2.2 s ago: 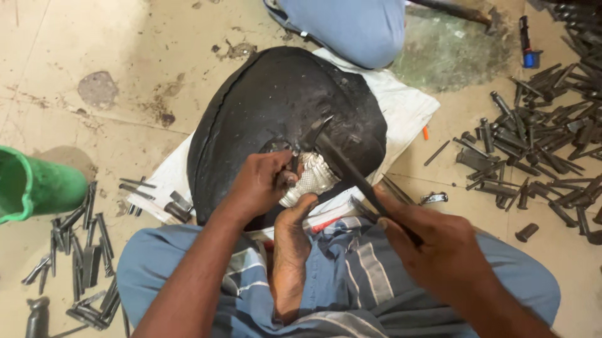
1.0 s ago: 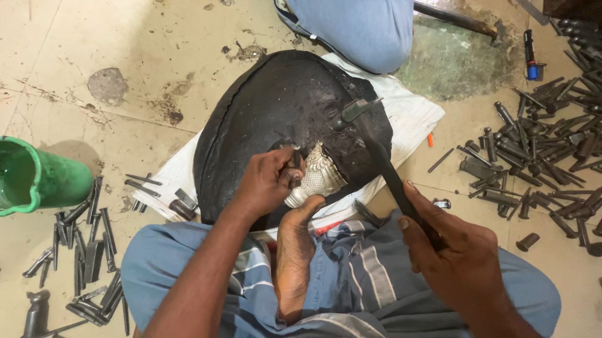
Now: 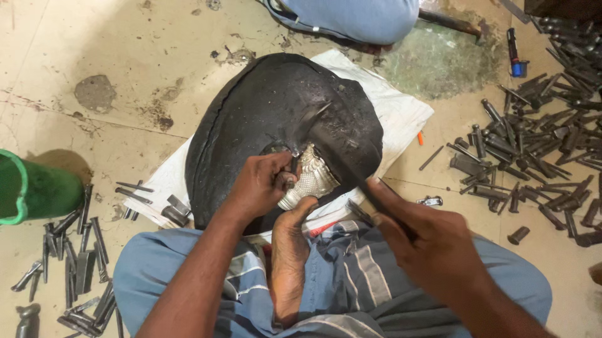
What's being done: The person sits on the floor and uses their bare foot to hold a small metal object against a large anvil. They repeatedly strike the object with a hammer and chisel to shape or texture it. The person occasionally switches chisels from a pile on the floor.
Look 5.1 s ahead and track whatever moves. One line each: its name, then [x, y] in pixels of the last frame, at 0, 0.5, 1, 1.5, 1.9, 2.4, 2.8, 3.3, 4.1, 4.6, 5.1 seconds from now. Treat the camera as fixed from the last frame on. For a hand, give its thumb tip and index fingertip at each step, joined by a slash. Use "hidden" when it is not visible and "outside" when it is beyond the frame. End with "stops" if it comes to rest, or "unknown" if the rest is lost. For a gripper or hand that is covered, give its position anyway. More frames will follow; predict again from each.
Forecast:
cross-peen hammer with dark handle: [359, 178] [373, 175] [395, 148] [380, 160] [355, 181] [322, 126] [331, 153] [330, 171] [367, 184] [347, 191] [373, 191]
small steel chisel: [293, 162] [285, 158] [287, 159] [292, 161] [293, 163] [260, 168] [269, 183] [270, 168] [288, 168] [290, 170] [295, 174]
left hand: [292, 175]/[285, 171] [290, 170]/[286, 170] [291, 172]/[286, 175] [288, 175]/[286, 171] [291, 176]/[290, 167] [270, 174]/[271, 173] [279, 191]/[278, 188] [279, 179]/[284, 167] [285, 179]/[284, 176] [288, 178]/[287, 174] [294, 182]/[290, 176]
right hand: [381, 218]/[377, 180] [393, 224]/[393, 187] [414, 209]/[420, 168] [386, 218]/[384, 177] [384, 226]/[383, 186] [319, 165]/[317, 143] [321, 180]/[318, 157] [325, 193]/[324, 169] [384, 231]/[385, 189] [379, 230]/[369, 192] [380, 234]/[380, 201]

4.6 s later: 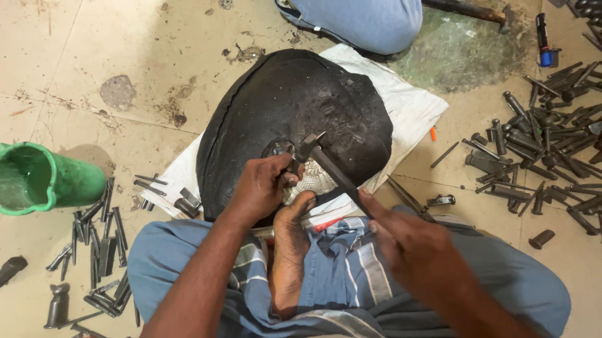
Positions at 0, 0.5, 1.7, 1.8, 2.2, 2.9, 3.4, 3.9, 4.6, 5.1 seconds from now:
cross-peen hammer with dark handle: [348, 187] [375, 187] [399, 160] [435, 152] [385, 163] [366, 187] [382, 176] [361, 173] [366, 184] [380, 175]
small steel chisel: [294, 165] [299, 169] [292, 161] [293, 161] [296, 162] [288, 154] [289, 158] [294, 160] [302, 162] [288, 154]
right hand: [380, 228]/[371, 189] [382, 231]/[381, 198] [416, 222]/[422, 180] [425, 209]/[437, 166] [389, 217]/[387, 182] [380, 224]/[383, 189] [393, 221]/[395, 184] [405, 208]/[409, 168] [381, 226]/[383, 189] [393, 222]/[397, 187]

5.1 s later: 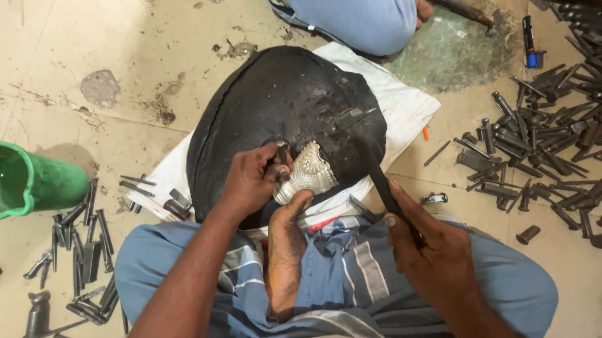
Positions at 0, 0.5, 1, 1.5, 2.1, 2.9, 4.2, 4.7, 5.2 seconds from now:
cross-peen hammer with dark handle: [377, 175] [390, 154] [348, 171] [355, 178] [390, 152] [328, 149] [370, 174] [363, 178] [352, 188]
small steel chisel: [282, 153] [286, 154] [287, 156] [293, 157] [258, 151] [271, 180] [280, 168] [287, 169] [293, 168]
left hand: [282, 166]/[284, 162] [288, 166]/[286, 165] [289, 167]/[287, 165] [290, 171]/[285, 164] [272, 160]/[272, 158] [279, 189]/[278, 185] [283, 179]/[278, 172] [286, 178]/[282, 172] [290, 179]/[287, 175]
right hand: [390, 222]/[393, 186] [404, 209]/[409, 169] [369, 211]/[361, 168] [370, 216]/[366, 179] [366, 170]/[363, 156] [318, 170]/[314, 147] [388, 222]/[387, 177] [381, 222]/[380, 181] [376, 234]/[373, 201]

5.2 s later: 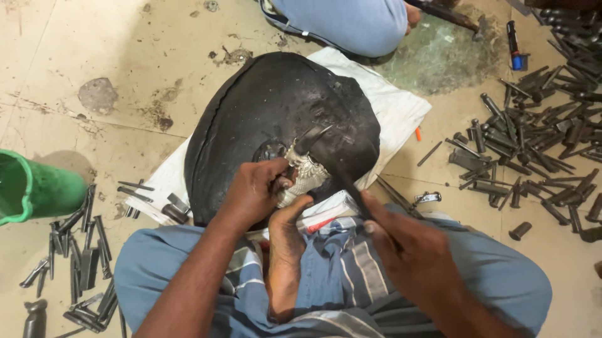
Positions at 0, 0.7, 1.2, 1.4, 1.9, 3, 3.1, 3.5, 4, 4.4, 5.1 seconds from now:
cross-peen hammer with dark handle: [348, 187] [364, 186] [392, 145] [337, 183] [365, 177] [371, 166] [379, 147] [332, 173] [356, 162] [345, 180] [367, 172]
small steel chisel: [290, 170] [273, 165] [277, 167] [283, 168] [288, 168] [276, 163] [276, 163] [276, 162] [283, 162] [287, 164] [274, 160]
left hand: [287, 180]/[284, 176] [276, 178]/[277, 173] [282, 176]/[276, 174] [278, 179]/[271, 175] [286, 176]/[283, 168] [284, 173]/[277, 172] [285, 170]/[278, 170] [281, 172]/[280, 171] [281, 173]/[279, 171] [285, 177]/[286, 174] [278, 171]/[277, 170]
right hand: [372, 231]/[369, 200] [382, 235]/[383, 197] [412, 212]/[419, 170] [361, 225]/[345, 187] [382, 219]/[386, 181] [390, 219]/[393, 177] [400, 213]/[406, 170] [361, 216]/[347, 175] [377, 206]/[370, 168] [367, 221]/[361, 185] [384, 217]/[384, 178]

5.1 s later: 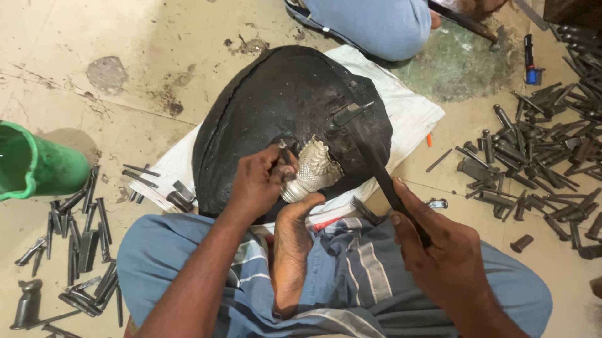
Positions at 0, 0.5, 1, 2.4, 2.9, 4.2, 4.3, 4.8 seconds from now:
cross-peen hammer with dark handle: [382, 175] [395, 150] [350, 173] [383, 173] [409, 134] [353, 179] [381, 173] [323, 128]
small steel chisel: [285, 155] [290, 157] [292, 160] [287, 152] [288, 154] [296, 157] [279, 149] [272, 154]
right hand: [396, 221]/[398, 182] [411, 205]/[418, 161] [376, 214]/[367, 175] [395, 219]/[400, 180] [425, 198]/[433, 154] [380, 218]/[380, 182] [388, 209]/[400, 170] [314, 152]/[321, 143]

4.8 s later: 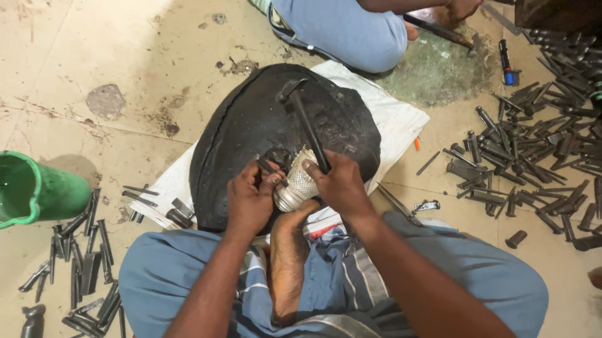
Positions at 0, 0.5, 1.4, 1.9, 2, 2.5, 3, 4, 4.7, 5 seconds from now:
cross-peen hammer with dark handle: [313, 139] [334, 154] [369, 201] [369, 203] [383, 202] [363, 215] [370, 218] [382, 206] [373, 205] [384, 199]
small steel chisel: [266, 167] [269, 182] [286, 180] [287, 182] [290, 183] [293, 187] [299, 189] [282, 177] [279, 176] [284, 177]
left hand: [276, 176]/[275, 171] [279, 191]/[282, 186] [288, 192]/[285, 175] [293, 194]/[285, 179] [304, 200]/[287, 181] [312, 201]/[294, 183] [309, 200]/[295, 188] [275, 188]/[279, 179] [276, 186]/[275, 178] [274, 190]/[280, 176]
right hand: [306, 162]/[313, 153] [317, 181]/[317, 159] [378, 243]/[379, 201] [385, 250]/[386, 211] [396, 253]/[401, 216] [374, 250]/[381, 218] [368, 252]/[376, 225] [388, 249]/[397, 214] [386, 247]/[391, 216] [397, 241]/[404, 206]

